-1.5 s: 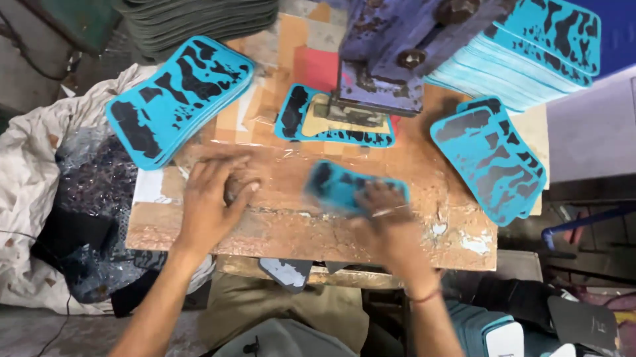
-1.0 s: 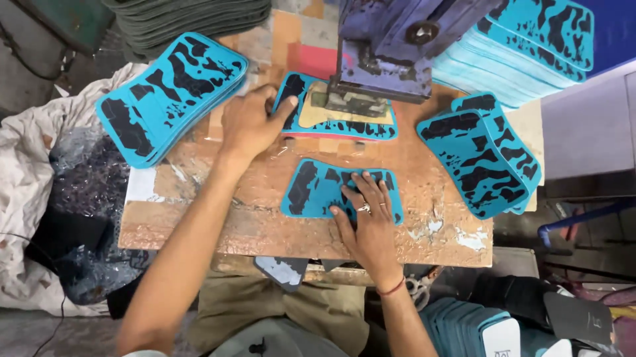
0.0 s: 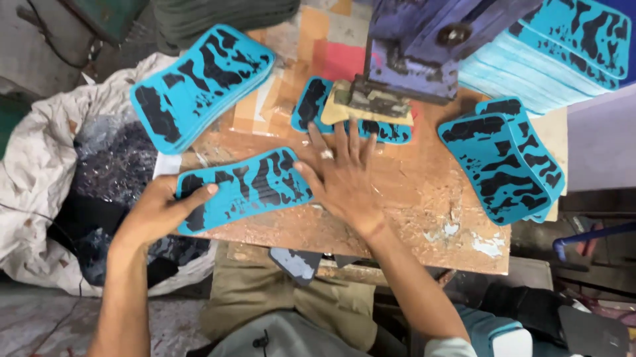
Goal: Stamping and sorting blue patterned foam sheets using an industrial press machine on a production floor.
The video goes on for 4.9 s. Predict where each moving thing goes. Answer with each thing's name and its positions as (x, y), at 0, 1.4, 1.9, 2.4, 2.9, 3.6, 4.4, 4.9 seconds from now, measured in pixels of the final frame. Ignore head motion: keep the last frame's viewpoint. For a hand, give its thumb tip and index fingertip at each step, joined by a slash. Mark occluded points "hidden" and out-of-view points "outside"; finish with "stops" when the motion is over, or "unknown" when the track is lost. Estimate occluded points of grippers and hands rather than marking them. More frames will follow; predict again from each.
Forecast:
blue patterned foam sheet: (244, 189) (198, 76) (198, 76) (198, 76) (198, 76) (198, 76) (198, 76) hidden
blue patterned foam sheet: (350, 119) (354, 119) (360, 114) (238, 177) (247, 190) (240, 183) (216, 140) (189, 69)
blue patterned foam sheet: (492, 167) (374, 192) (372, 191) (365, 175) (349, 115) (342, 115) (350, 117) (350, 117)
blue patterned foam sheet: (530, 151) (530, 151) (530, 151) (530, 151) (530, 151) (530, 151) (530, 151) (510, 144)
left hand: (213, 189)/(210, 199) (265, 165)/(257, 141) (317, 106)/(299, 89) (199, 190)/(192, 180) (216, 193)/(212, 201) (209, 183)/(208, 192) (181, 144)/(180, 134) (157, 78)/(140, 60)
right hand: (299, 167)/(314, 127) (344, 213)/(361, 183) (343, 211)/(356, 182) (312, 233)/(327, 187) (288, 158)/(305, 117) (301, 166)/(312, 129) (350, 213)/(357, 178) (518, 151)/(518, 148)

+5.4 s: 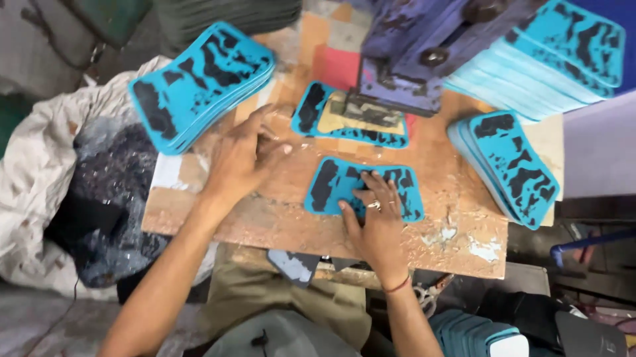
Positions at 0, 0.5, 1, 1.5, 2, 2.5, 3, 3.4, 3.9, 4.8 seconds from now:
blue patterned foam sheet: (349, 124) (361, 126) (253, 212) (252, 199) (194, 70) (203, 84) stops
blue patterned foam sheet: (363, 189) (364, 191) (352, 128) (354, 120) (354, 120) (354, 120) (354, 120) (360, 125) (243, 207) (241, 197)
blue patterned foam sheet: (514, 168) (514, 168) (514, 168) (514, 168) (514, 168) (520, 157) (427, 190) (365, 196) (350, 129) (347, 131)
left hand: (285, 147)/(275, 104) (318, 133)/(304, 133) (214, 207)/(214, 201) (222, 199)/(215, 195) (157, 80)/(151, 67) (228, 147)/(219, 130) (274, 156)/(259, 123) (319, 113)/(301, 118) (209, 207)/(206, 208) (207, 201)/(208, 192)
right hand: (342, 204)/(355, 194) (310, 233)/(329, 194) (292, 170)/(311, 128) (316, 210)/(328, 172) (343, 217)/(352, 184) (487, 171)/(504, 153) (433, 210)/(438, 185) (332, 220)/(347, 193) (295, 172)/(313, 128) (327, 228)/(336, 194)

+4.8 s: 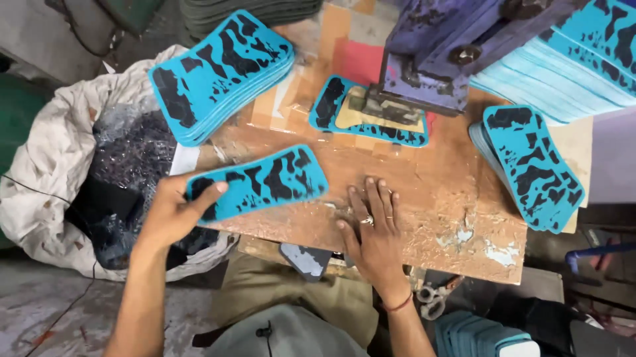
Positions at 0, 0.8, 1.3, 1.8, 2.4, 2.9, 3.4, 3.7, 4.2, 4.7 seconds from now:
blue patterned foam sheet: (256, 183) (216, 70) (216, 70) (216, 70) (216, 70) hidden hidden hidden hidden hidden
blue patterned foam sheet: (367, 121) (367, 121) (375, 114) (239, 187) (239, 152) (228, 55) stops
blue patterned foam sheet: (533, 167) (386, 191) (386, 190) (376, 146) (379, 109) (379, 109) (379, 109) (379, 109) (379, 109) (264, 172)
blue patterned foam sheet: hidden (544, 165) (544, 165) (544, 165) (544, 165) (544, 165) (554, 144) (431, 199) (385, 187) (387, 181)
left hand: (222, 186)/(224, 177) (276, 176)/(268, 148) (338, 98)/(322, 88) (196, 189)/(192, 180) (205, 153)/(205, 141) (246, 117)/(215, 54) unknown
right hand: (340, 219)/(352, 185) (365, 219)/(385, 188) (367, 202)/(380, 183) (317, 197)/(336, 150) (330, 200)/(343, 161) (347, 212)/(361, 177) (528, 159)/(549, 141) (418, 214)/(436, 185) (353, 207)/(368, 181) (322, 233)/(342, 186)

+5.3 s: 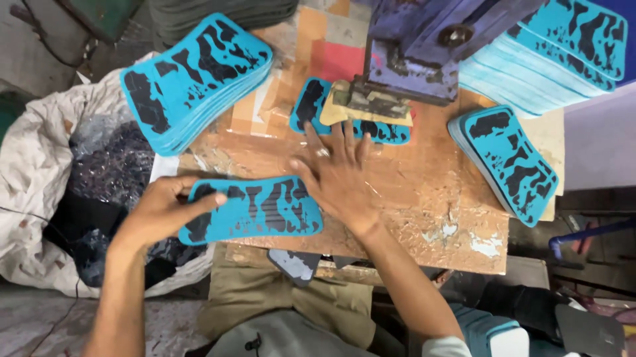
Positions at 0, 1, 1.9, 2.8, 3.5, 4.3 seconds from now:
blue patterned foam sheet: (252, 209) (199, 62) (202, 80) (202, 80) (202, 80) hidden
blue patterned foam sheet: (350, 120) (352, 115) (352, 115) (239, 209) (249, 214) (201, 71)
blue patterned foam sheet: (511, 163) (506, 143) (371, 189) (345, 122) (361, 115) (361, 115)
blue patterned foam sheet: hidden hidden (519, 161) (519, 161) (519, 161) (523, 144)
left hand: (220, 198)/(220, 196) (154, 59)/(136, 36) (303, 126)/(288, 98) (215, 202)/(209, 202) (222, 204)/(219, 204) (175, 103)/(154, 85)
right hand: (298, 166)/(312, 128) (484, 161)/(527, 134) (344, 214)/(360, 185) (290, 164)/(305, 121) (334, 222)/(343, 188) (495, 164)/(528, 142)

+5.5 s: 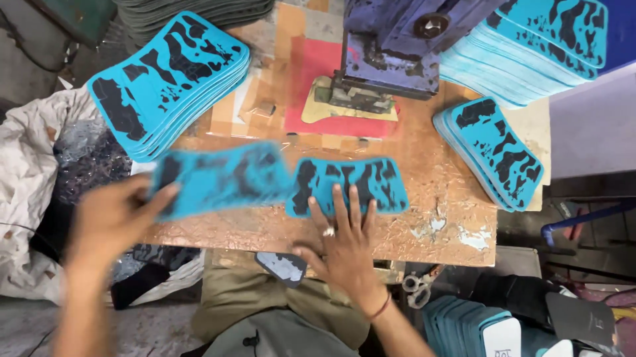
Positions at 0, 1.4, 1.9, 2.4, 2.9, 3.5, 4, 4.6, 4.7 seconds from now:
blue patterned foam sheet: (221, 179) (196, 167) (161, 78) (161, 78) (161, 78) (161, 78) (161, 78) hidden hidden
blue patterned foam sheet: (347, 186) (328, 116) (328, 116) (328, 116) (284, 147) (232, 210) (223, 218) (166, 71) (164, 74)
blue patterned foam sheet: (497, 151) (497, 151) (475, 154) (344, 186) (347, 190) (336, 112) (330, 115) stops
blue patterned foam sheet: hidden hidden hidden (493, 148) (493, 148) (493, 148) (493, 148) (483, 139) (479, 147)
left hand: (185, 189)/(175, 189) (160, 169)/(160, 163) (102, 89)/(54, 57) (267, 134)/(249, 95) (239, 165)/(226, 166) (196, 200)/(196, 200) (193, 211)/(186, 210) (121, 74)/(107, 55) (121, 74)/(94, 47)
right hand: (295, 242)/(312, 194) (360, 198)/(378, 166) (451, 181)/(458, 161) (324, 205)/(336, 177) (293, 239)/(313, 193) (277, 161)/(292, 118) (309, 221)/(318, 184) (453, 153)/(504, 119) (458, 160)/(484, 126)

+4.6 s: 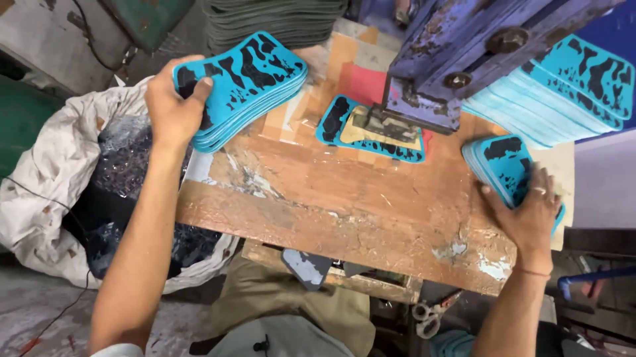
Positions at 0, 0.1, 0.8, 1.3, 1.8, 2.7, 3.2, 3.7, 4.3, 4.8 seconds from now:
blue patterned foam sheet: (370, 139) (370, 139) (370, 139) (360, 164) (267, 216) (272, 187) (248, 84) stops
blue patterned foam sheet: (517, 180) (512, 187) (395, 206) (385, 214) (367, 144) (377, 135) (377, 135) (377, 135) (386, 133) (247, 210)
blue patterned foam sheet: hidden hidden (526, 191) (526, 191) (526, 191) (526, 191) (522, 178) (528, 172) (392, 206) (381, 163)
left hand: (205, 80)/(198, 64) (205, 80)/(190, 56) (321, 151)/(309, 113) (318, 162)/(304, 163) (240, 204)/(239, 203) (239, 181)/(238, 169) (199, 86)/(158, 50) (300, 178)/(299, 151) (349, 117)/(332, 120) (213, 206)/(213, 197)
right hand: (483, 191)/(537, 166) (488, 198)/(517, 170) (365, 216)/(380, 191) (325, 255)/(349, 216) (311, 180)/(329, 141) (343, 233)/(354, 202) (476, 199)/(535, 180) (508, 188)/(540, 173) (368, 236)/(380, 212) (323, 211)/(340, 169)

